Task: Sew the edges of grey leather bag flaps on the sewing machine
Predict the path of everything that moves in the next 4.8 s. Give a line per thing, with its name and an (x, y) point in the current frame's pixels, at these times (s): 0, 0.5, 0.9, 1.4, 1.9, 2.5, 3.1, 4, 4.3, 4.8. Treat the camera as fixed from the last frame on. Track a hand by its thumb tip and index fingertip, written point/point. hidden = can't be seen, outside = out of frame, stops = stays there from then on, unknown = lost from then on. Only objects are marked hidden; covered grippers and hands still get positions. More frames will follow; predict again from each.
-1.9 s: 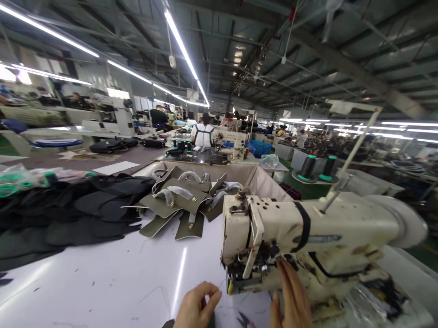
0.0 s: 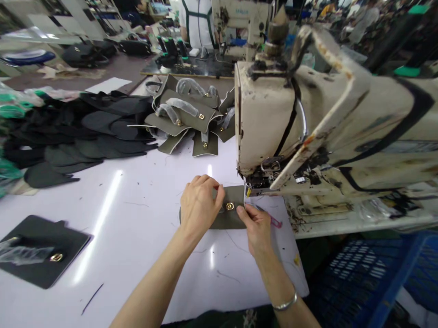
grey leather bag flap with plastic-wrapped handle: (218, 210) (220, 204) (217, 208) (223, 198) (207, 197) (204, 191) (200, 197) stops
left hand: (220, 186)/(219, 192) (221, 176)/(220, 178) (223, 177)/(221, 181) (220, 186)/(218, 186) (227, 203)/(232, 199) (231, 191)/(223, 186) (233, 191)/(223, 186) (234, 191)/(227, 190) (232, 189)/(227, 191) (233, 188)/(229, 191)
right hand: (238, 208)/(237, 217) (240, 198)/(237, 202) (242, 197)/(241, 202) (244, 196)/(244, 197) (244, 196)/(243, 196) (246, 194)/(242, 201) (250, 187)/(246, 194) (249, 186)/(246, 198) stops

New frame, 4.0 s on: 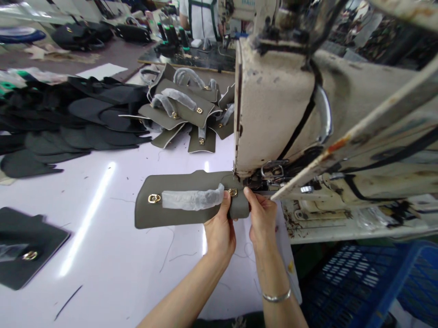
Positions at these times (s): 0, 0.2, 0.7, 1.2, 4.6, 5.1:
grey leather bag flap with plastic-wrapped handle: (192, 198) (192, 197) (193, 195) (207, 201) (197, 191) (196, 196)
left hand: (229, 193)/(222, 191) (227, 191)/(223, 192) (228, 189)/(225, 192) (233, 203)/(237, 218) unknown
right hand: (246, 188)/(242, 201) (246, 188)/(241, 202) (247, 187)/(242, 202) (247, 208)/(241, 207) (238, 188)/(226, 192) (237, 185)/(226, 194)

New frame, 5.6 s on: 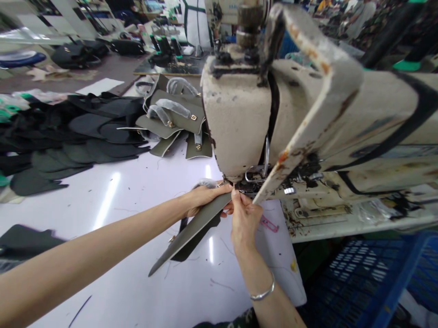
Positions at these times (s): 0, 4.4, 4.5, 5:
grey leather bag flap with plastic-wrapped handle: (195, 230) (210, 290) (207, 291) (207, 285)
left hand: (230, 179)/(227, 188) (164, 270)/(172, 265) (179, 243)/(178, 220) (190, 224)/(196, 223)
right hand: (236, 190)/(226, 201) (217, 225)/(213, 226) stops

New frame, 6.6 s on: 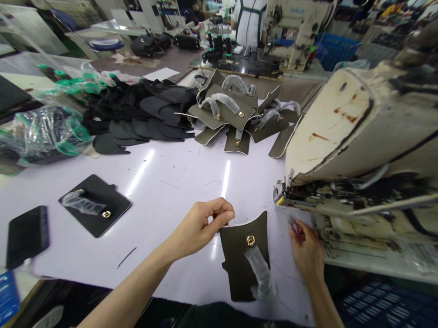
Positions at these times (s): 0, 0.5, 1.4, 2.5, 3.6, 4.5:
grey leather bag flap with plastic-wrapped handle: (248, 260) (252, 270) (253, 274) (257, 276) (256, 266) (255, 273)
pink thread snips: (296, 230) (302, 243) (267, 237) (266, 236) (264, 213) (257, 231)
left hand: (232, 213)/(229, 222) (239, 223)/(236, 232) (240, 216)/(234, 228) (241, 219)/(241, 231) (235, 219)/(236, 229) (232, 228)/(233, 238)
right hand: (291, 228)/(294, 224) (288, 241)/(285, 227) (252, 237)/(254, 235) (252, 236)/(252, 240) (257, 216)/(254, 213) (247, 230)/(256, 233)

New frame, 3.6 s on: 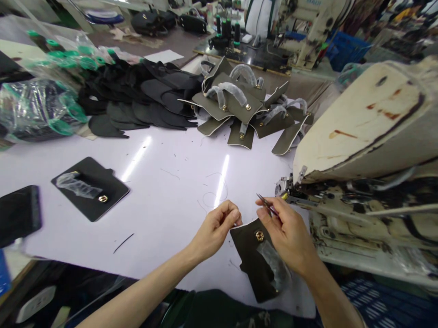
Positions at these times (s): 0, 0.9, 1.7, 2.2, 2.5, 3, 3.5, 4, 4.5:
grey leather bag flap with plastic-wrapped handle: (257, 259) (257, 265) (265, 263) (266, 267) (266, 266) (267, 266) (267, 262) stops
pink thread snips: (269, 208) (262, 224) (265, 228) (256, 230) (255, 230) (259, 228) (272, 226) (263, 224) (262, 224)
left hand: (238, 212)/(238, 222) (235, 220)/(236, 231) (241, 238)/(237, 220) (243, 235)/(237, 219) (243, 235)/(237, 220) (245, 235)/(237, 221) (248, 234)/(247, 218) (248, 230)/(246, 214) (248, 230)/(245, 215)
right hand: (261, 211)/(258, 208) (250, 224)/(258, 227) (263, 234)/(262, 226) (262, 237)/(260, 230) (261, 236)/(259, 230) (261, 234)/(260, 232) (273, 232)/(272, 223) (267, 232)/(265, 224) (265, 231)/(263, 226)

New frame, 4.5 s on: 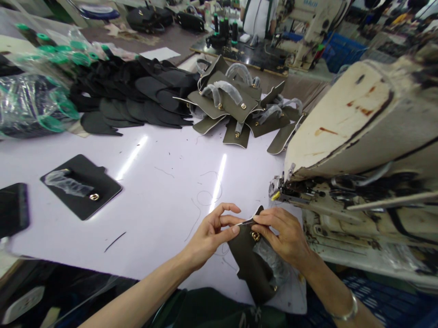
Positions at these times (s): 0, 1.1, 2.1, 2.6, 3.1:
pink thread snips: (253, 221) (274, 224) (271, 225) (261, 236) (257, 223)
left hand: (239, 228)/(238, 213) (243, 223)/(237, 233) (241, 219)/(234, 229) (242, 219)/(237, 229) (237, 222)/(235, 232)
right hand: (256, 228)/(255, 223) (255, 229)/(257, 208) (253, 228)/(253, 216) (253, 234)/(258, 236) (257, 227)/(262, 229)

